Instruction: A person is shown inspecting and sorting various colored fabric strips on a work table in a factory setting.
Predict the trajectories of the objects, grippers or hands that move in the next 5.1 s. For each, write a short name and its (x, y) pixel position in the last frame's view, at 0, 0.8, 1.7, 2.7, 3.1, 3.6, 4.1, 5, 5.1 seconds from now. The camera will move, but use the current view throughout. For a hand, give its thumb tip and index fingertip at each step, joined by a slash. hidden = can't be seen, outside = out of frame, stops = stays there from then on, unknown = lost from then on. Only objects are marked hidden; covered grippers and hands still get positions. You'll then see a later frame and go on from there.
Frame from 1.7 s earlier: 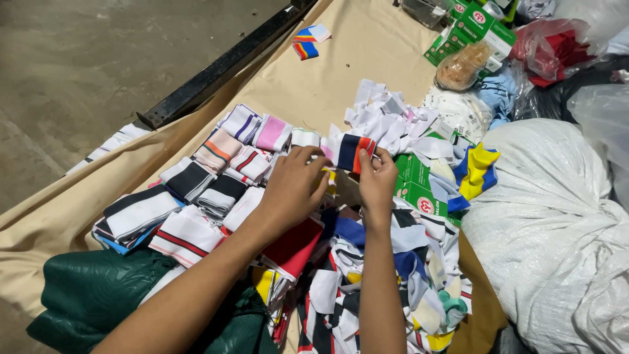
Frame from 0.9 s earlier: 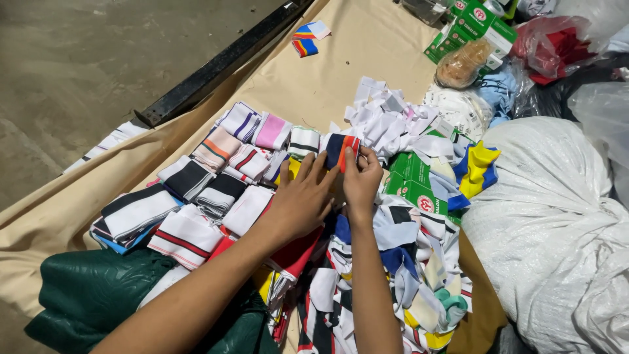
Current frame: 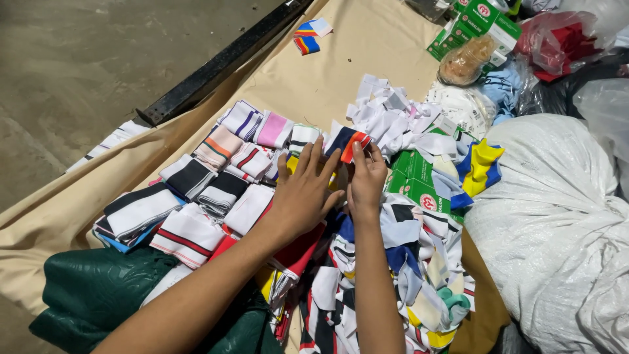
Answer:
folded navy and orange striped fabric: (349, 143) (337, 149) stops
bunch of loose multicolored fabric strips: (398, 254) (398, 254) (392, 253) (407, 268) (396, 252) (400, 251) (388, 254) (383, 262) (384, 267)
left hand: (342, 190)/(336, 153) (342, 200)/(332, 167) (359, 312)/(386, 262) (408, 249)/(407, 211) (380, 229)/(379, 222) (371, 192)/(377, 226) (405, 260)/(369, 207) (371, 247)/(370, 211) (371, 245)/(371, 210)
right hand: (357, 144)/(360, 140) (348, 152)/(347, 148) (413, 215)/(434, 185) (421, 247)/(428, 230) (409, 226)/(388, 203) (404, 240)/(388, 191) (372, 220)/(366, 208) (371, 228)/(371, 215) (367, 221)/(369, 210)

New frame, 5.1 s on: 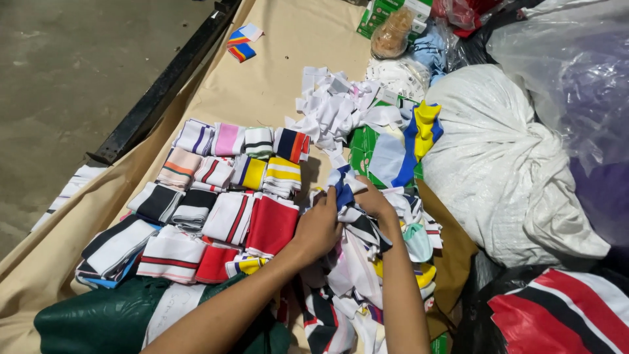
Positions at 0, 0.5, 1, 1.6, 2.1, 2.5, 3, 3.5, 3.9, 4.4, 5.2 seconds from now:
bunch of loose multicolored fabric strips: (356, 236) (368, 233) (379, 230) (377, 239) (388, 232) (387, 229) (392, 231) (382, 238) (368, 254) (365, 251) (359, 230)
blue and pale blue fabric strip: hidden hidden hidden hidden hidden hidden hidden hidden (365, 234) (359, 223) (328, 189)
left hand: (339, 220)/(333, 189) (347, 230)/(357, 189) (356, 261)/(365, 204) (367, 226)/(382, 216) (375, 258)/(371, 211) (368, 214)/(357, 223) (363, 252)/(374, 218) (365, 218)/(365, 203) (364, 245)/(371, 228) (366, 227)/(370, 215) (333, 171)/(361, 196)
right hand: (336, 201)/(336, 190) (341, 271)/(365, 253) (378, 257)/(380, 244) (346, 268)/(396, 222) (370, 255)/(379, 244) (364, 244)/(410, 233) (389, 250)/(394, 244) (412, 260)/(393, 274) (372, 256)/(385, 240) (356, 264)/(385, 231) (386, 255)/(390, 245)

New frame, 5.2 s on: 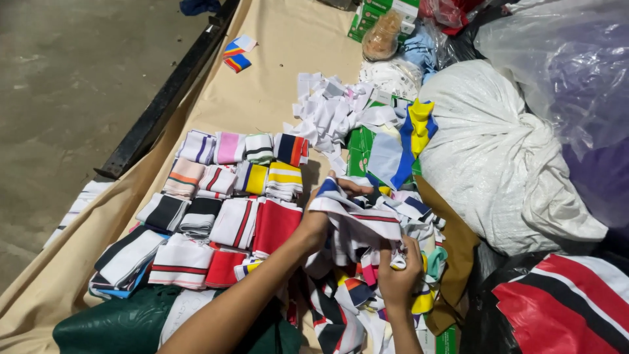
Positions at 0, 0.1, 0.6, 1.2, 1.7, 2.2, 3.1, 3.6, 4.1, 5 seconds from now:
bunch of loose multicolored fabric strips: (362, 226) (359, 228) (379, 240) (376, 260) (366, 248) (372, 244) (383, 240) stops
blue and pale blue fabric strip: (329, 189) (322, 185) (362, 227) (386, 241) (378, 233) (365, 215) (466, 266) (398, 251) (415, 272) (341, 260)
left hand: (333, 171)/(361, 193) (334, 177)/(352, 185) (383, 229)/(382, 210) (390, 250)/(386, 230) (382, 218)/(362, 232) (366, 198)/(365, 211) (396, 266)/(398, 261) (387, 252)/(395, 242) (404, 273)/(420, 261) (359, 187)/(369, 174)
right hand: (390, 250)/(394, 240) (391, 248)/(394, 240) (360, 261)/(401, 236) (389, 243)/(402, 227) (381, 255)/(386, 245) (403, 259)/(421, 232) (516, 288)/(481, 256) unknown

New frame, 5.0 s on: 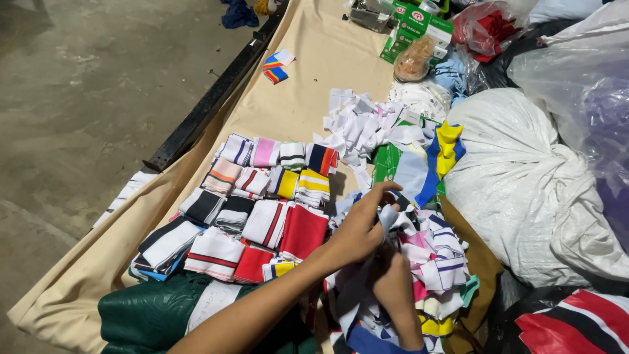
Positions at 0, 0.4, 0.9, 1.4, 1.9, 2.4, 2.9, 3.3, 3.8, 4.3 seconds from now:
blue and pale blue fabric strip: (369, 270) (362, 273) (388, 224) (378, 202) (399, 252) (368, 254) (365, 231) (372, 196) (355, 189) (356, 192)
left hand: (392, 202)/(403, 191) (366, 185)/(372, 182) (365, 209)/(365, 171) (358, 193)/(370, 186) (338, 185)/(348, 179) (391, 242)/(397, 238) (353, 179)/(358, 183) (339, 155)/(370, 188) (360, 175)/(351, 152) (316, 150)/(327, 144)
right hand: (370, 252)/(364, 241) (370, 238)/(368, 223) (406, 171)/(402, 166) (403, 178)/(414, 155) (425, 215)/(413, 185) (359, 196)/(355, 163) (358, 210)/(356, 204) (378, 147)/(370, 149) (352, 154)/(352, 142) (340, 169)/(344, 149)

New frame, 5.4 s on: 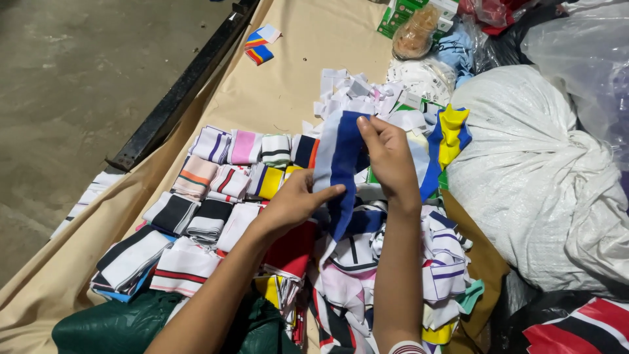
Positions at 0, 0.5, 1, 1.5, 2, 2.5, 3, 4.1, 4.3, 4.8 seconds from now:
blue and pale blue fabric strip: (339, 162) (305, 159) (333, 150) (320, 158) (307, 155) (317, 156) (361, 231) (314, 167) (322, 169) (313, 163)
left hand: (347, 184)/(345, 181) (292, 127)/(300, 123) (330, 157)/(337, 167) (309, 139)/(331, 153) (311, 142)/(324, 135) (316, 146)/(323, 127) (281, 133)/(293, 114) (331, 180)/(335, 133) (344, 182)/(339, 141) (314, 159)/(331, 128)
right hand: (365, 124)/(353, 135) (323, 166)/(319, 163) (345, 130)/(341, 131) (327, 153)/(322, 144) (313, 163)/(327, 165) (333, 170)/(340, 190) (429, 271)/(415, 262) (321, 162)/(317, 177) (324, 153)/(325, 181) (317, 157)/(327, 181)

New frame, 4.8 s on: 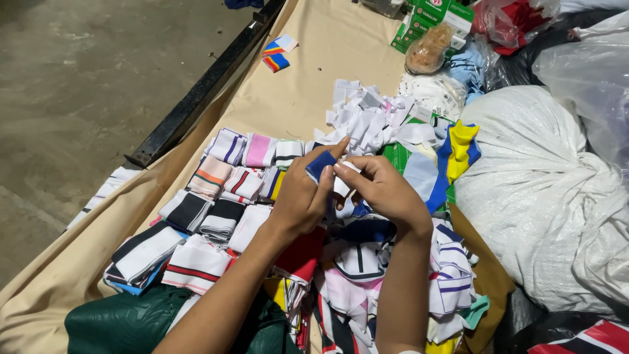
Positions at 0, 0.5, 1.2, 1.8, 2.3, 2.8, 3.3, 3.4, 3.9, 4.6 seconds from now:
blue and pale blue fabric strip: (328, 171) (329, 170) (323, 171) (334, 174) (348, 139) (317, 176) (314, 182) (314, 182) (321, 166) (323, 144)
left hand: (330, 168)/(347, 138) (334, 176)/(340, 135) (313, 147)/(321, 137) (311, 173)/(355, 150) (305, 154)/(364, 186) (273, 136)/(287, 122) (274, 131)/(280, 131) (289, 134)/(296, 133) (304, 145)/(339, 142) (288, 138)/(334, 152)
right hand: (333, 165)/(341, 190) (332, 164)/(332, 183) (338, 161)/(332, 175) (344, 159)/(334, 176) (355, 144)/(341, 158) (351, 201)/(355, 214) (351, 201)/(353, 215) (341, 190)/(341, 204) (321, 165)/(314, 179) (339, 143)/(331, 153)

